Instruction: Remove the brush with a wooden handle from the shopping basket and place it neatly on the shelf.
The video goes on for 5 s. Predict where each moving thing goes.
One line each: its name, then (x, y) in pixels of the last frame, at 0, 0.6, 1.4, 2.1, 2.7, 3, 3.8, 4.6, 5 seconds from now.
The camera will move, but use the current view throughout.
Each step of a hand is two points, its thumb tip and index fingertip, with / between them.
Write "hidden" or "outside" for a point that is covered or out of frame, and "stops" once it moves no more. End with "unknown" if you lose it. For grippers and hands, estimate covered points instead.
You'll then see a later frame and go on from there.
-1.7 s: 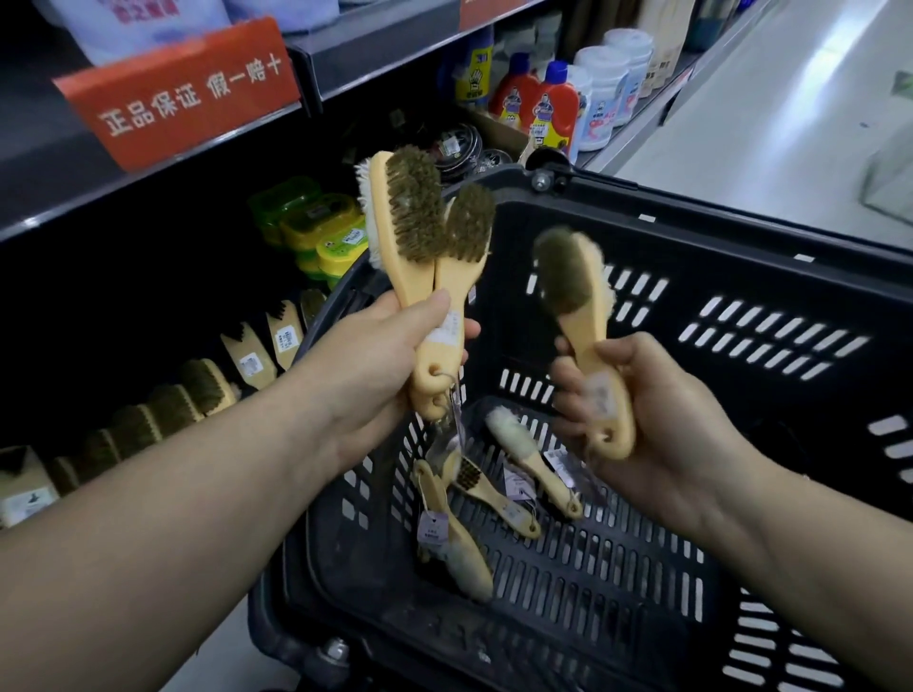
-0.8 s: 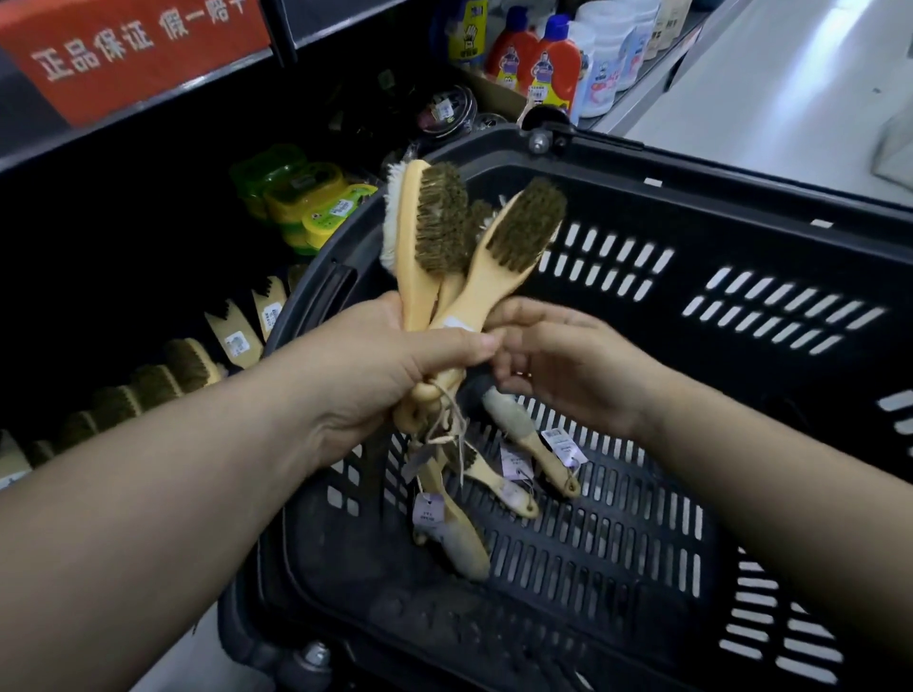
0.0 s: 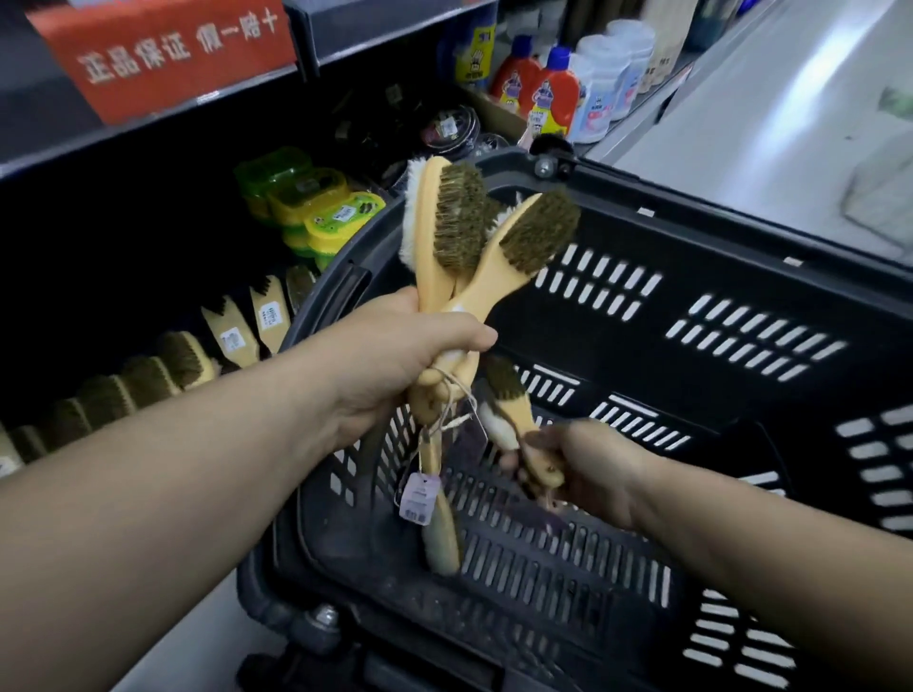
wooden double-sided shoe brush: (437, 278) (33, 283) outside outside outside outside outside outside outside
wooden double-sided shoe brush: hidden hidden hidden outside outside outside outside (118, 437) (124, 414)
wooden double-sided shoe brush: (488, 288) outside outside outside outside outside outside outside outside
wooden double-sided shoe brush: (519, 417) (5, 257) (30, 457) (71, 460) (35, 465) stops
left hand: (496, 336)/(484, 321) outside/(171, 343) outside outside outside outside outside outside outside
right hand: (522, 440)/(501, 450) (41, 393)/outside (37, 472)/(55, 458) (90, 470)/(104, 443) outside/(56, 518) (9, 518)/(65, 513) (16, 477)/outside (135, 470)/(156, 453) outside

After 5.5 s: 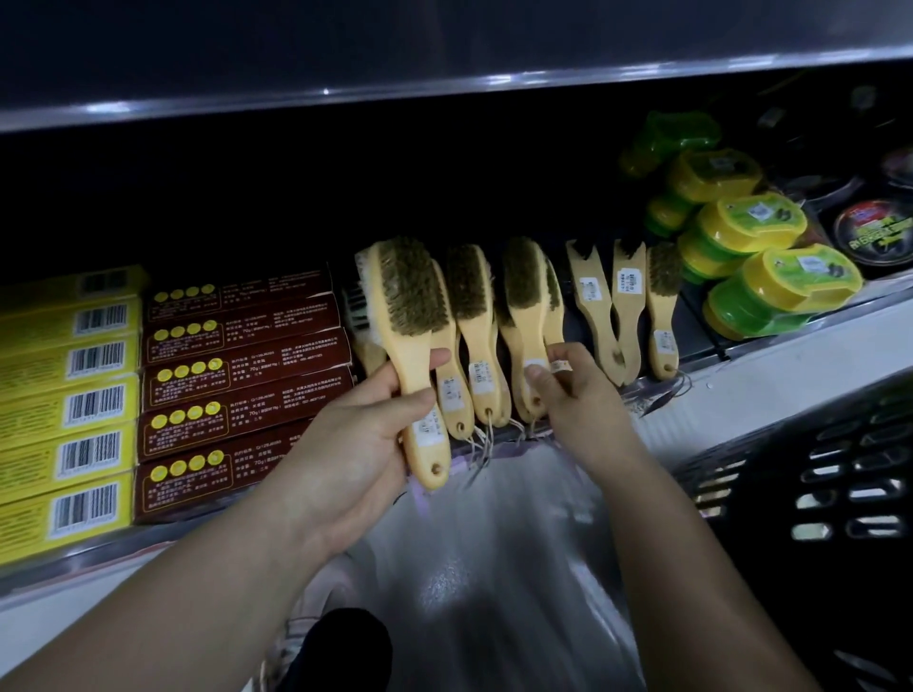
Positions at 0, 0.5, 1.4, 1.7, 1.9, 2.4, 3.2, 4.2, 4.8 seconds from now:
wooden double-sided shoe brush: (411, 357) (448, 347) (472, 327) (475, 312) stops
wooden double-sided shoe brush: (529, 328) (517, 330) (553, 316) (553, 300) stops
wooden double-sided shoe brush: hidden hidden hidden hidden hidden hidden (790, 526) outside outside
wooden double-sided shoe brush: hidden hidden hidden hidden hidden hidden outside (722, 581) outside
left hand: (438, 394)/(465, 352) (474, 391)/(479, 360) (505, 378)/(521, 356) (506, 395)/(528, 373) (525, 392)/(549, 372) outside outside outside outside
right hand: (531, 360)/(541, 356) (540, 355)/(539, 354) (575, 342)/(564, 343) (577, 350)/(568, 337) (609, 300)/(586, 280) outside (799, 561)/(800, 542) (732, 573)/(728, 572) outside

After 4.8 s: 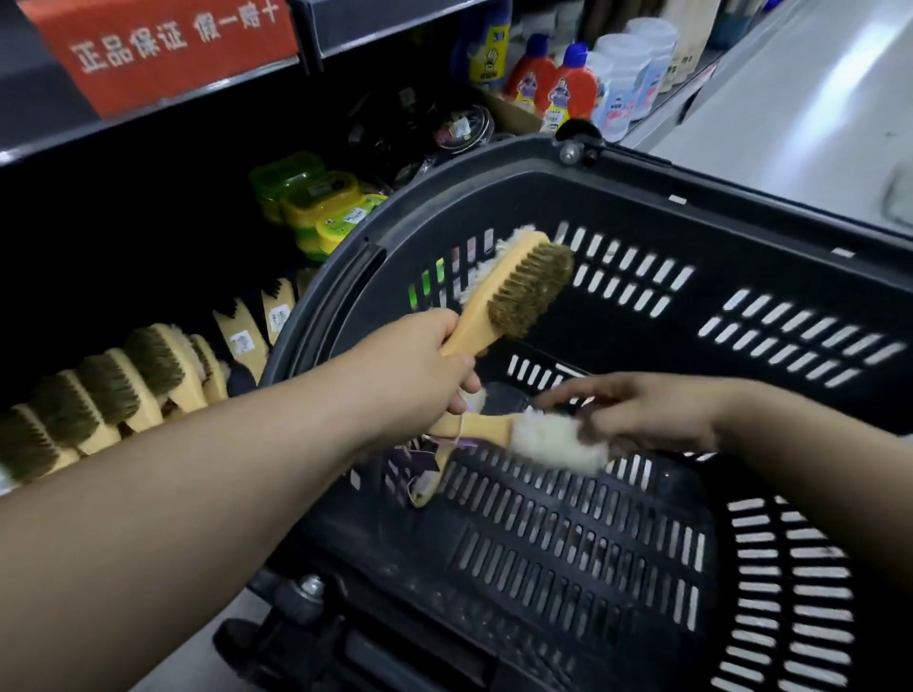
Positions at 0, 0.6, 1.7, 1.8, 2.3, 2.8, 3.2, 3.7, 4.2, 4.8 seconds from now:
wooden double-sided shoe brush: (478, 325) (495, 352) (465, 295) (459, 298) (440, 287) (442, 283) (462, 246) (9, 357) outside (13, 506)
wooden double-sided shoe brush: (506, 431) (563, 366) (518, 302) (508, 302) (485, 288) (486, 287) (514, 239) outside outside (46, 474)
wooden brush with white bristles: (444, 454) (444, 454) (444, 454) (444, 454) (444, 454) (462, 404) (611, 275) hidden outside (173, 332)
left hand: (472, 347)/(489, 357) (559, 431)/(518, 401) (516, 367)/(516, 326) (520, 362)/(519, 319) (485, 325)/(476, 295) (484, 325)/(476, 310) (518, 291)/(506, 270) (107, 414)/(205, 361) outside (79, 499)/(80, 479)
right hand: (574, 435)/(534, 415) (588, 314)/(606, 367) (542, 281)/(526, 230) (538, 254)/(509, 236) (455, 436)/(459, 445) (434, 457)/(448, 434) (559, 304)/(526, 314) (30, 289)/outside (113, 471)/(103, 498) (248, 345)/(250, 338)

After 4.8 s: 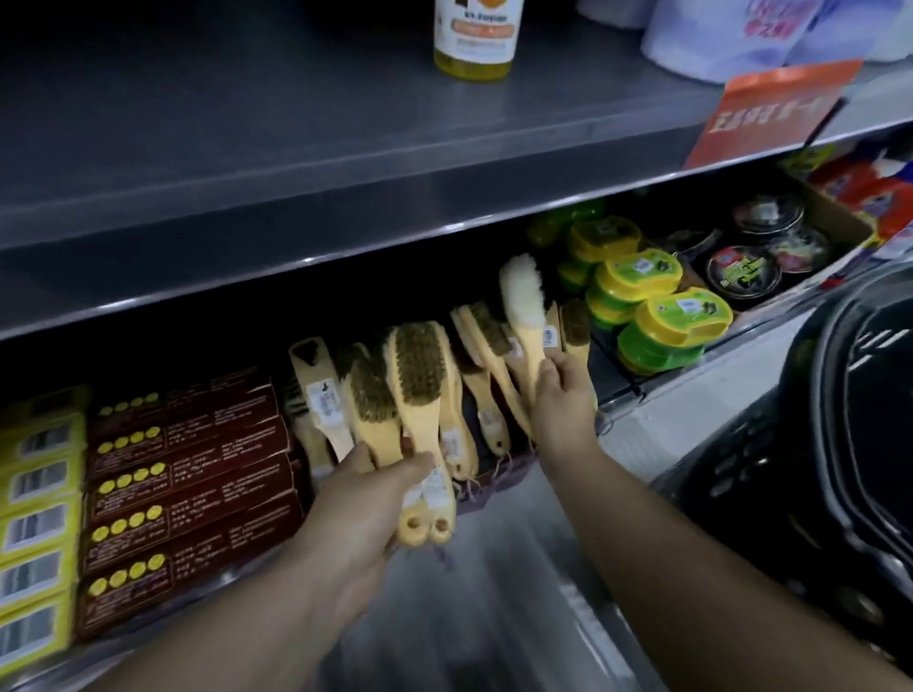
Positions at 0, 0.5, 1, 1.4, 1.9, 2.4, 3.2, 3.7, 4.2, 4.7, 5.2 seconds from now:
wooden double-sided shoe brush: (492, 360) (492, 360) (501, 360) (497, 350) (476, 380) (482, 386) stops
wooden double-sided shoe brush: (381, 439) (403, 413) (400, 406) (385, 408) (381, 410) (373, 410) (383, 408) (421, 371) (459, 362) (483, 377) (490, 375)
wooden double-sided shoe brush: (422, 425) (458, 399) (456, 393) (435, 395) (426, 398) (417, 398) (429, 397) (473, 364) (539, 347) (533, 353) (549, 360)
wooden brush with white bristles: (531, 335) (543, 353) (556, 354) (556, 354) (556, 354) (556, 345) (531, 344) (508, 362) stops
left hand: (429, 454)/(427, 436) (449, 434)/(444, 407) (446, 423)/(444, 402) (429, 425)/(427, 402) (426, 427)/(423, 404) (419, 426)/(416, 403) (429, 425)/(423, 403) (468, 388)/(457, 371) (481, 366)/(489, 363) (500, 398)/(514, 383) (508, 395)/(506, 380)
right hand: (549, 361)/(540, 351) (559, 368)/(555, 360) (505, 379)/(518, 371) (496, 383)/(508, 369) (479, 395)/(485, 390) (512, 359)/(525, 369) (514, 347)/(536, 356) (520, 362)/(528, 367) (531, 379)/(524, 380) (553, 369)/(545, 366) (554, 365)/(536, 373)

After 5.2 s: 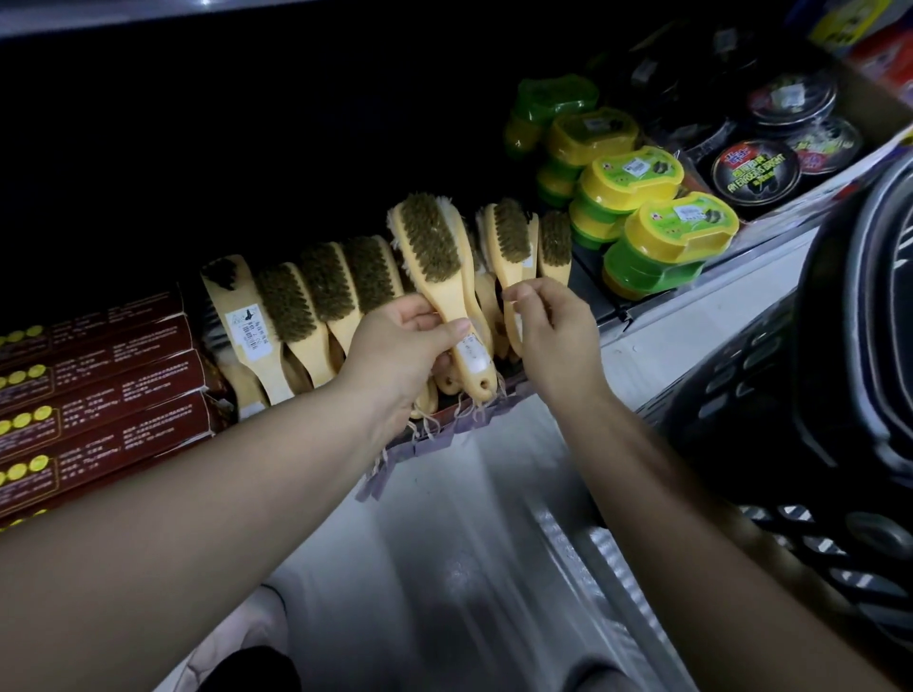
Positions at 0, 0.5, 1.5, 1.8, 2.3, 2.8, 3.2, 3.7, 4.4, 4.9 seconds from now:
wooden double-sided shoe brush: (447, 297) (513, 275) (513, 275) (513, 275) (513, 275) (526, 254) (518, 264) (520, 268) (527, 273) (526, 279)
wooden double-sided shoe brush: (512, 274) (565, 252) (553, 266) (569, 254) (554, 250) (557, 240) stops
wooden brush with white bristles: (468, 278) (458, 272) (462, 277) (461, 272) (461, 272) (462, 281) (467, 282) (464, 271) (476, 290) (484, 291)
left hand: (467, 321)/(462, 302) (490, 331)/(485, 278) (501, 364)/(509, 304) (502, 365)/(514, 313) (489, 317)/(510, 265) (466, 245)/(453, 193) (466, 213)/(452, 182) (462, 199)/(449, 196) (487, 216)/(469, 209) (489, 217)/(472, 208)
right hand: (524, 285)/(502, 295) (570, 290)/(561, 286) (561, 297)/(556, 305) (581, 281)/(566, 293) (544, 278)/(551, 271) (522, 272)/(545, 276) (514, 279)/(538, 266) (504, 331)/(497, 334) (532, 291)/(531, 319) (532, 290)/(542, 290)

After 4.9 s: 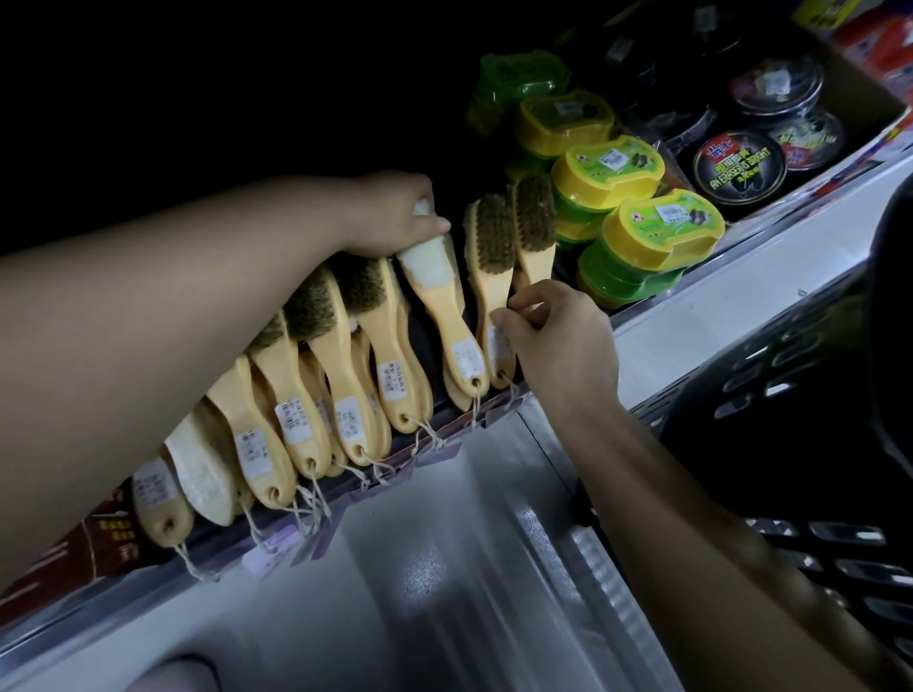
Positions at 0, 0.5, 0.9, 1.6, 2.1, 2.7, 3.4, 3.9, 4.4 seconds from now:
wooden double-sided shoe brush: (535, 261) (534, 267) (525, 271) (516, 280) (516, 280) (516, 280) hidden hidden hidden
wooden brush with white bristles: (445, 302) (442, 344) (425, 300) (425, 300) (425, 300) (425, 300) hidden hidden hidden
left hand: (449, 217)/(429, 205) (490, 308)/(498, 251) (481, 353)/(496, 306) outside outside outside unknown
right hand: (501, 304)/(511, 304) (539, 299)/(535, 284) (528, 306)/(541, 283) outside outside outside unknown

